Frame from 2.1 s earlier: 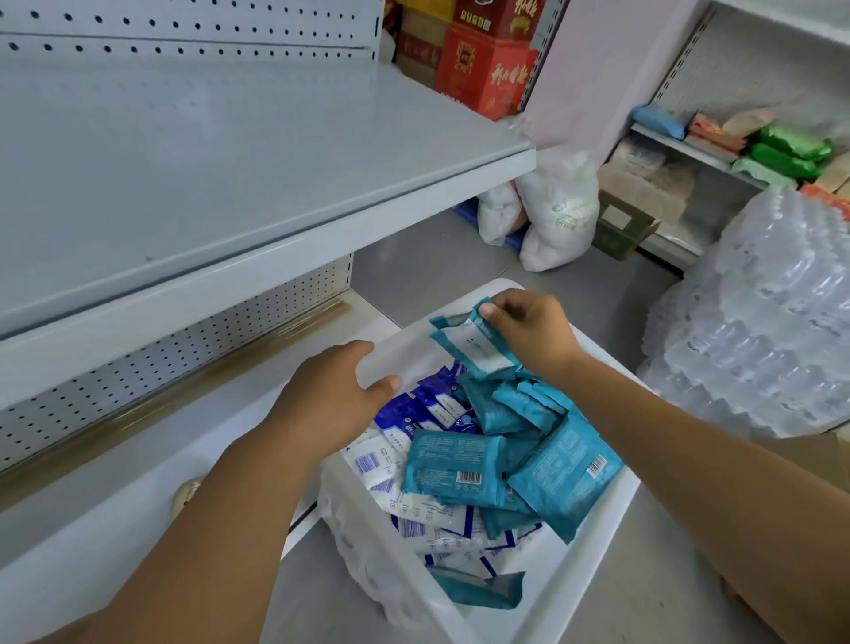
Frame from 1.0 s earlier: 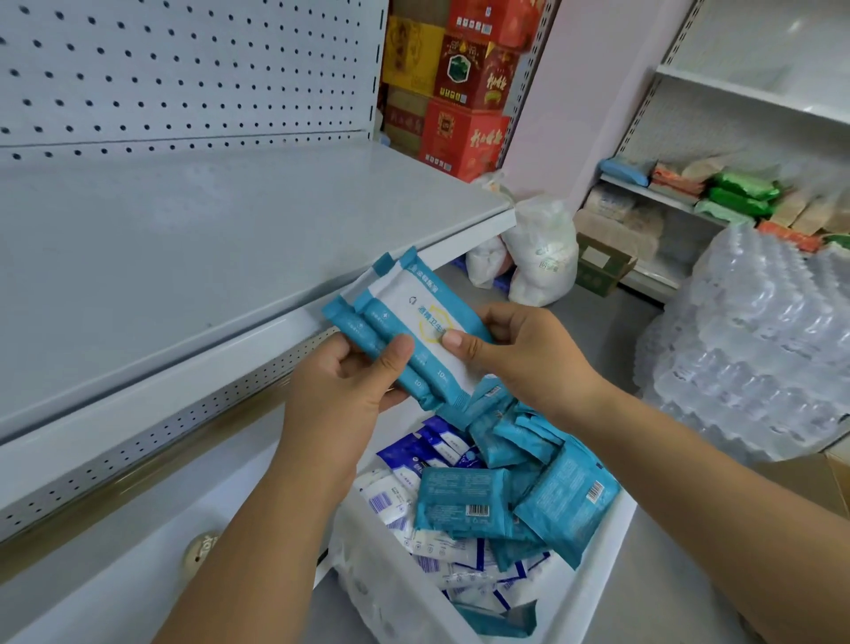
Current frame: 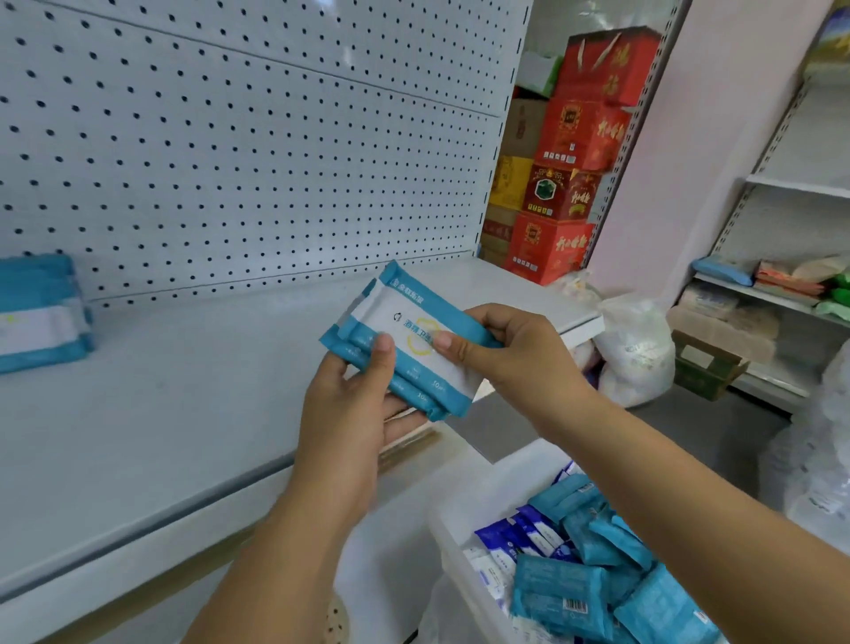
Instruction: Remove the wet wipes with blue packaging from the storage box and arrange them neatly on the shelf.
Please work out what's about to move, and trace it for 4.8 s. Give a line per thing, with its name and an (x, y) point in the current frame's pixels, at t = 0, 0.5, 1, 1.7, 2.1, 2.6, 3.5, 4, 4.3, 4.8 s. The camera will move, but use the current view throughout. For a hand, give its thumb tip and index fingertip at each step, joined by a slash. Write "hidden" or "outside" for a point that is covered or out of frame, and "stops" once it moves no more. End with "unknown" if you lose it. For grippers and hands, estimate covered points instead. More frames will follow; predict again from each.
blue wet wipes pack: (420, 333) (105, 257) outside (26, 347) outside (7, 342) stops
blue wet wipes pack: (376, 365) outside hidden hidden hidden hidden hidden hidden hidden hidden
left hand: (391, 336)/(393, 324) (1, 252)/(20, 232) outside outside outside outside (469, 408)/(446, 372) (526, 503)/(501, 470) (509, 521)/(482, 482) (509, 526)/(478, 488)
right hand: (437, 339)/(444, 334) (150, 286)/(168, 315) (22, 327)/(69, 349) (39, 339)/(63, 310) (4, 340)/(39, 326) (34, 365)/(69, 329) (529, 411)/(530, 373) (645, 506)/(656, 496) (620, 516)/(635, 491) (632, 497)/(635, 484)

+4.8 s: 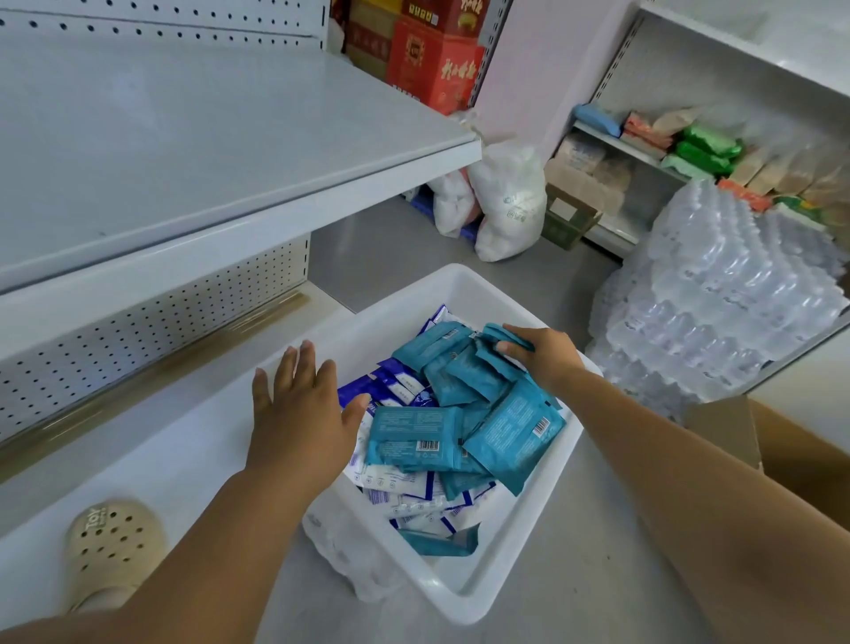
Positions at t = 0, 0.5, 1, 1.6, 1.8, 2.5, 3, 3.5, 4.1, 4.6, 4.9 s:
blue wet wipes pack: (506, 340) (506, 304) (414, 296) outside outside hidden hidden hidden hidden hidden hidden
left hand: (362, 387)/(329, 352) (391, 348)/(361, 328) (405, 275)/(401, 296) outside outside unknown
right hand: (497, 340)/(501, 328) (537, 275)/(528, 309) (465, 217)/(431, 264) (22, 14)/(49, 53) outside unknown

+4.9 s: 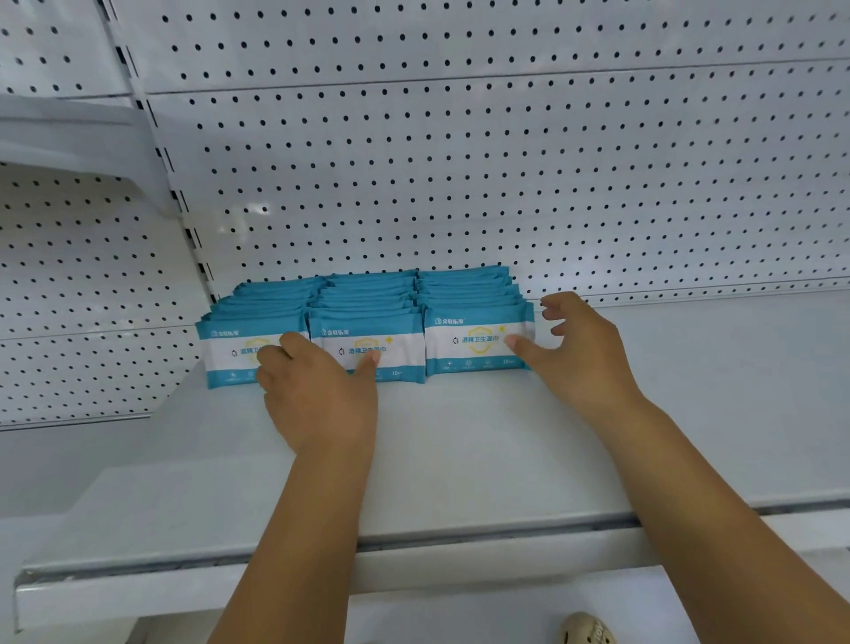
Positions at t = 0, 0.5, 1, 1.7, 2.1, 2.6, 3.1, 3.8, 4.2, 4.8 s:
blue wet wipes pack: (368, 347) (349, 344) stops
blue wet wipes pack: hidden hidden hidden hidden hidden hidden hidden outside (738, 309) (525, 324)
blue wet wipes pack: outside outside outside outside outside outside outside outside outside (549, 315)
left hand: (374, 352)/(299, 347) (607, 368)/(571, 323) outside outside outside outside outside outside (826, 319)/(798, 314) (513, 320)/(529, 301)
right hand: (508, 335)/(541, 299) (695, 355)/(715, 320) outside outside outside outside outside outside outside (547, 290)/(516, 312)

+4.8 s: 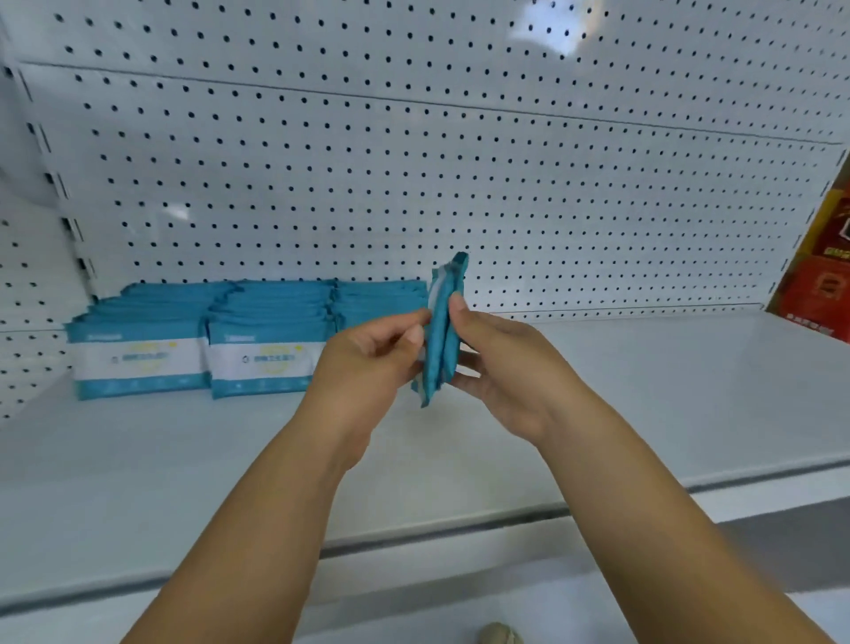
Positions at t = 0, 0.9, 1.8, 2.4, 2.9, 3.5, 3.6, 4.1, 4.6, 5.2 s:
blue wet wipes pack: (433, 332) (377, 343) (249, 404) (136, 367) (111, 369) (147, 367) (130, 365) (130, 365) (130, 365) hidden
blue wet wipes pack: (452, 323) (407, 370) (289, 404) (237, 409) (223, 381) (233, 376) (222, 375) (153, 380) (126, 385) (142, 371)
left hand: (419, 327)/(435, 310) (370, 347)/(348, 339) (229, 371)/(228, 376) (141, 367)/(131, 346) (86, 361)/(65, 360) (102, 362)/(44, 362) (86, 347)/(54, 345) (100, 361)/(111, 361) (124, 374)/(106, 360) (132, 362)/(77, 323)
right hand: (452, 300)/(424, 320) (431, 317)/(415, 319) (289, 320)/(312, 365) (253, 344)/(262, 377) (238, 308)/(274, 362) (255, 313)/(271, 341) (241, 315)/(257, 342) (199, 405)/(210, 385) (204, 381)/(218, 361) (240, 402)/(251, 369)

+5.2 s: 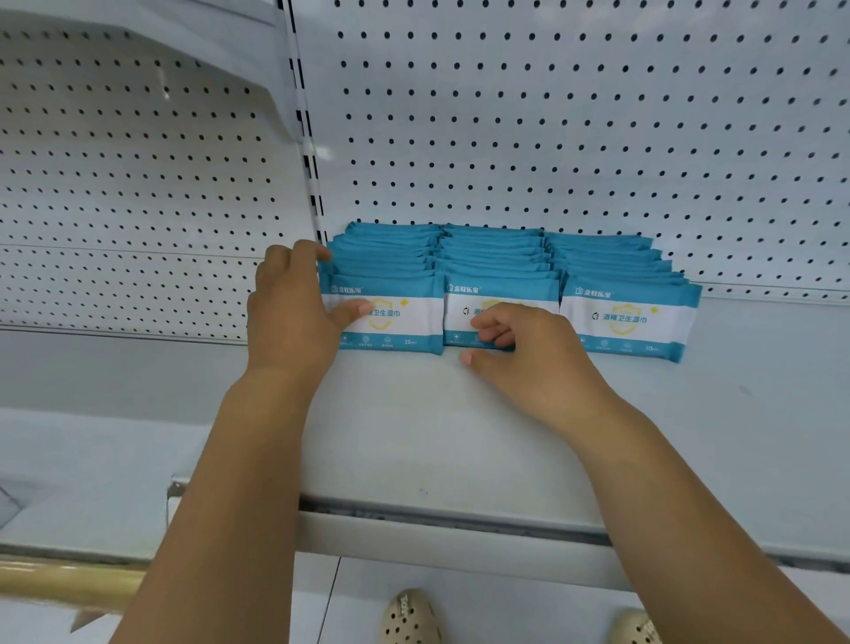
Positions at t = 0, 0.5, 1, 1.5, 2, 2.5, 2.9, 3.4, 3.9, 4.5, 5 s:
left hand: (371, 301)/(330, 259) (512, 336)/(479, 288) outside outside outside outside outside outside outside outside outside
right hand: (465, 354)/(471, 321) (602, 371)/(619, 306) outside outside outside outside outside unknown

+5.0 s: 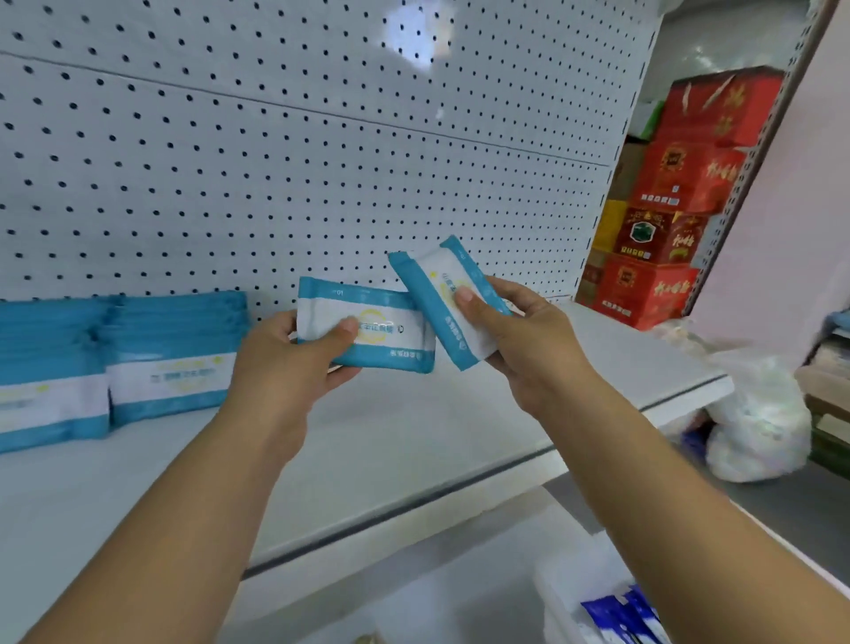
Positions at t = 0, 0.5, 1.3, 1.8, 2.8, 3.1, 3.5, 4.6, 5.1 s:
blue wet wipes pack: (452, 301) (202, 317) (107, 383) (146, 399) (149, 410) (157, 377) (149, 379) (200, 393) hidden
blue wet wipes pack: (367, 325) (182, 359) (103, 373) (45, 431) (58, 408) (64, 405) (64, 405) (64, 405) hidden
left hand: (350, 319)/(340, 311) (110, 339)/(98, 329) (36, 402)/(42, 384) outside (9, 440)/outside (6, 434)/outside (4, 432)/outside (500, 420)/(483, 365) (706, 558)/(671, 496)
right hand: (457, 294)/(471, 288) (243, 309)/(278, 287) (132, 378)/(170, 361) (182, 378)/(241, 348) (207, 410)/(235, 363) (206, 378)/(249, 357) (196, 384)/(250, 354) (557, 419)/(563, 370) (765, 577)/(760, 521)

